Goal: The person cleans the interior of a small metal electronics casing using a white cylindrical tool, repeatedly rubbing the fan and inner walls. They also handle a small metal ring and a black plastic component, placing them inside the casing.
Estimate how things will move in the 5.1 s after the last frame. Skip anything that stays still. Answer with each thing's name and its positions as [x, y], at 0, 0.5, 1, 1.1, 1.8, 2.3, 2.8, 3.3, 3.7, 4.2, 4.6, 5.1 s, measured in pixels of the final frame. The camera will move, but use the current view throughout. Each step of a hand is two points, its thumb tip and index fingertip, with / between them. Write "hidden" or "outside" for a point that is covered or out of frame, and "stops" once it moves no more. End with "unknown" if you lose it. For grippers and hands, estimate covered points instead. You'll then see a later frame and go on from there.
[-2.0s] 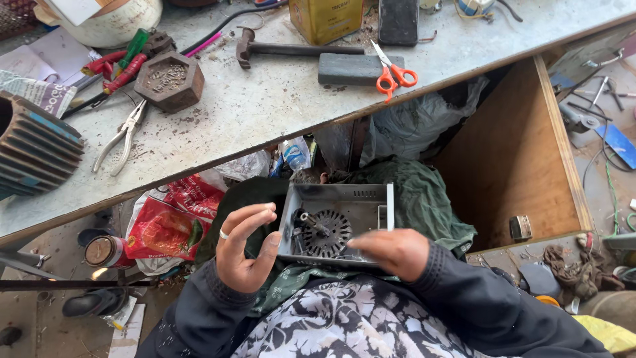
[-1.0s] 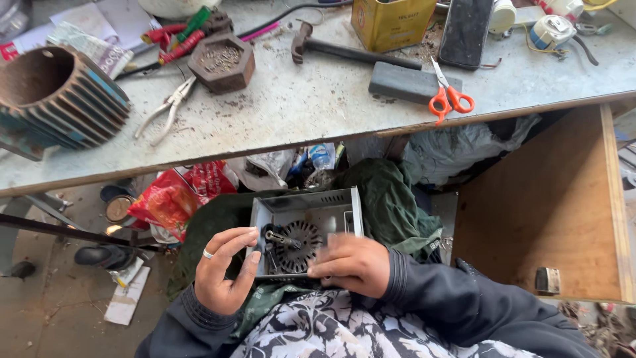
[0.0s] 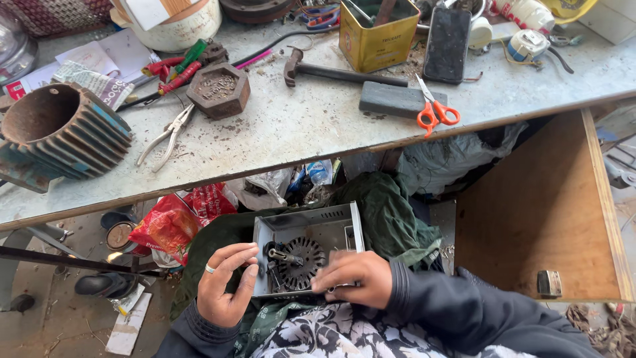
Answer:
white cylindrical tube: hidden [327, 301] [323, 289] [328, 291] hidden hidden [326, 290] [330, 243] [331, 224] [329, 231] stops
left hand: [252, 268]/[253, 250] [253, 271]/[254, 252] [253, 273]/[255, 253] [253, 271]/[255, 252] [257, 271]/[258, 251] [257, 270]/[259, 250] [259, 272]/[261, 251] [260, 271]/[261, 250] [258, 271]/[261, 251] [261, 272]/[265, 252] [263, 271]/[265, 252] [266, 273]/[269, 252]
right hand: [331, 304]/[317, 293] [328, 306]/[308, 291] [329, 291]/[307, 277] [336, 285]/[312, 276] [327, 302]/[309, 296] [329, 304]/[310, 298] [326, 291]/[310, 285] [332, 270]/[315, 266] [336, 279]/[311, 279] [333, 288]/[309, 281] [333, 271]/[315, 266] [326, 286]/[304, 284]

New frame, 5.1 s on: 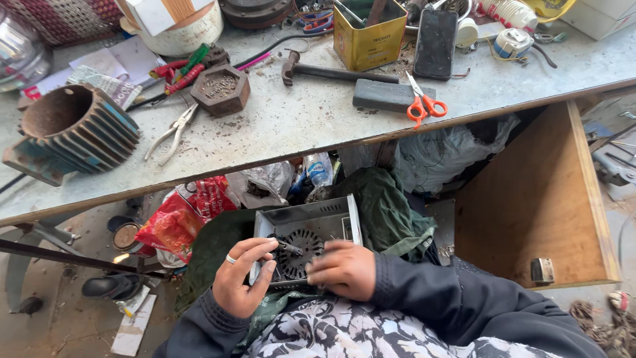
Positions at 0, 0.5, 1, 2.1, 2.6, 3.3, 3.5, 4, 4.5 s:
white cylindrical tube: [329, 226] [330, 222] hidden [328, 238] [339, 232] [351, 224] [357, 222] [330, 243] [314, 239]
short metal shaft: [288, 247] [285, 243] [288, 243] [286, 233] [286, 233] [286, 233] [286, 233] [286, 233] hidden
left hand: [269, 264]/[271, 244] [267, 263]/[269, 242] [273, 262]/[275, 243] [297, 261]/[300, 243] stops
right hand: [328, 279]/[307, 276] [337, 266]/[315, 263] [329, 284]/[313, 280] [339, 261]/[328, 244] [336, 251]/[328, 240] [361, 206]/[351, 204] [367, 200]/[356, 199] [338, 248]/[329, 235] [323, 245]/[316, 233]

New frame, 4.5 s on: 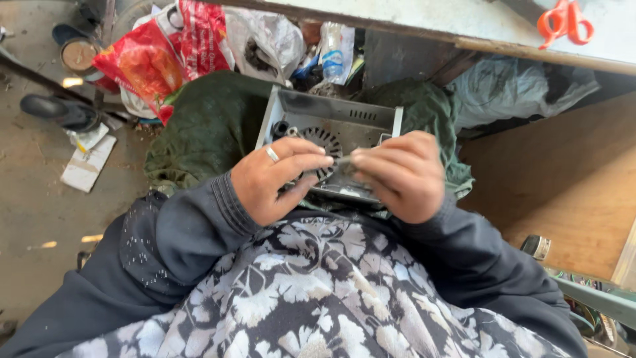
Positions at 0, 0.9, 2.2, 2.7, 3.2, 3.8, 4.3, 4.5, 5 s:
white cylindrical tube: [346, 160] [355, 148] [348, 151] [342, 149] [335, 153] [338, 153] [333, 161] [334, 160] [335, 165]
left hand: [310, 177]/[327, 156] [316, 183]/[320, 143] [335, 209]/[327, 146] [333, 205]/[328, 146] [331, 198]/[331, 147] stops
right hand: [354, 170]/[353, 152] [350, 150]/[341, 132] [345, 158]/[338, 141] [350, 152]/[342, 137] [346, 159]/[338, 144] [344, 164]/[334, 143] [345, 164]/[332, 148] [345, 165]/[333, 146] [343, 169]/[330, 151]

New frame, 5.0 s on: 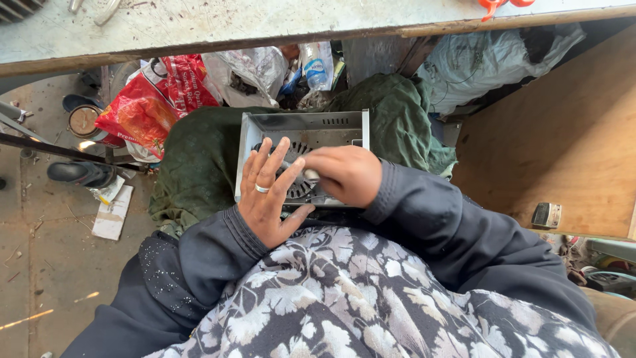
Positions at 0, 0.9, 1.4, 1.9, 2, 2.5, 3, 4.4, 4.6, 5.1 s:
white cylindrical tube: [311, 175] [313, 173] [310, 175] [320, 155] [306, 174] [307, 186] [299, 178] [310, 172] [313, 167] [315, 166]
short metal shaft: hidden hidden hidden hidden hidden hidden [274, 164] [290, 167] [294, 166] hidden
left hand: [309, 208]/[299, 162] [311, 208]/[303, 163] [310, 208]/[304, 163] [310, 206]/[290, 162] [310, 207]/[292, 162] [308, 208]/[296, 161] [283, 191]/[251, 146] [293, 194]/[283, 151] [294, 195]/[284, 150] [306, 208]/[299, 156]
right hand: [320, 177]/[302, 162] [318, 171]/[305, 157] [317, 171]/[303, 155] [316, 168]/[307, 151] [323, 175]/[305, 161] [315, 183]/[298, 170] [305, 186]/[294, 174] [316, 177]/[313, 166] [314, 175]/[311, 165] [308, 174]/[312, 163]

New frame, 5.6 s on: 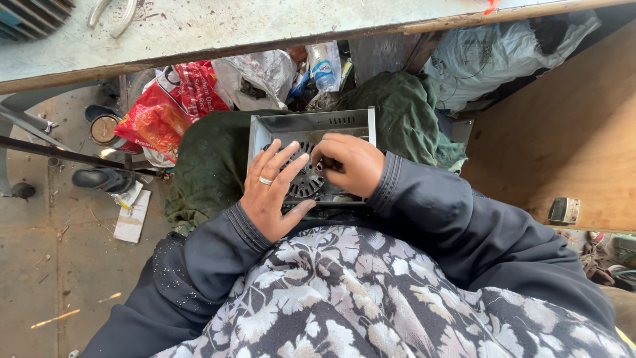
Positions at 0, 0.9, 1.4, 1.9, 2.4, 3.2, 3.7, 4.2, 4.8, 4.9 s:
white cylindrical tube: [320, 166] [312, 178] stops
left hand: [311, 203]/[304, 156] [308, 200]/[297, 153] [310, 200]/[296, 152] [313, 205]/[299, 152] [314, 207]/[302, 155] [313, 205]/[301, 154] [310, 199]/[285, 148] [311, 199]/[289, 150] [295, 185]/[275, 140] [287, 177]/[267, 133]
right hand: [322, 170]/[314, 159] [319, 185]/[303, 171] [323, 187]/[304, 174] [321, 184]/[305, 171] [322, 183]/[307, 169] [320, 183]/[301, 169] stops

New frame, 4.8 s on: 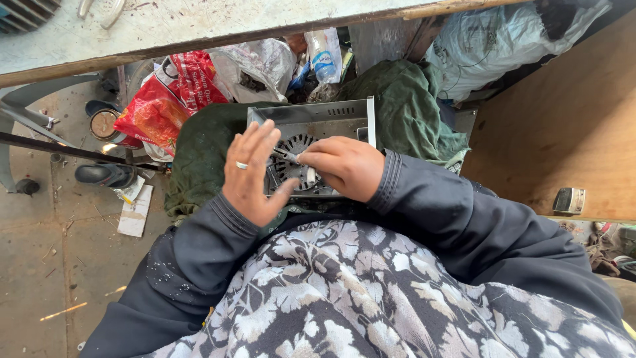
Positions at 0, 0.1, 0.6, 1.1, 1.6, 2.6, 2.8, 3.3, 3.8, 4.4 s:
white cylindrical tube: [311, 174] [309, 174] [309, 169] [307, 175] [312, 175] [317, 166] [322, 173] [308, 179] [308, 164] [321, 141]
short metal shaft: [285, 154] [285, 153] [286, 160] [289, 179] [297, 183] [282, 146] [286, 146] [290, 145] [287, 144] [284, 137]
left hand: [293, 179]/[272, 133] [285, 171]/[264, 126] [278, 169]/[275, 154] [295, 193]/[289, 177] [299, 196]/[296, 179] [274, 164]/[255, 121] [276, 166]/[258, 123] [280, 168]/[264, 127] [280, 170]/[268, 130] [282, 172]/[273, 132]
right hand: [321, 172]/[299, 158] [321, 174]/[300, 161] [321, 171]/[301, 158] [321, 173]/[304, 162] [324, 173]/[306, 162] [321, 169]/[304, 155] [318, 169]/[301, 156] [319, 174]/[301, 162] [320, 166]/[307, 152] [317, 158]/[312, 128]

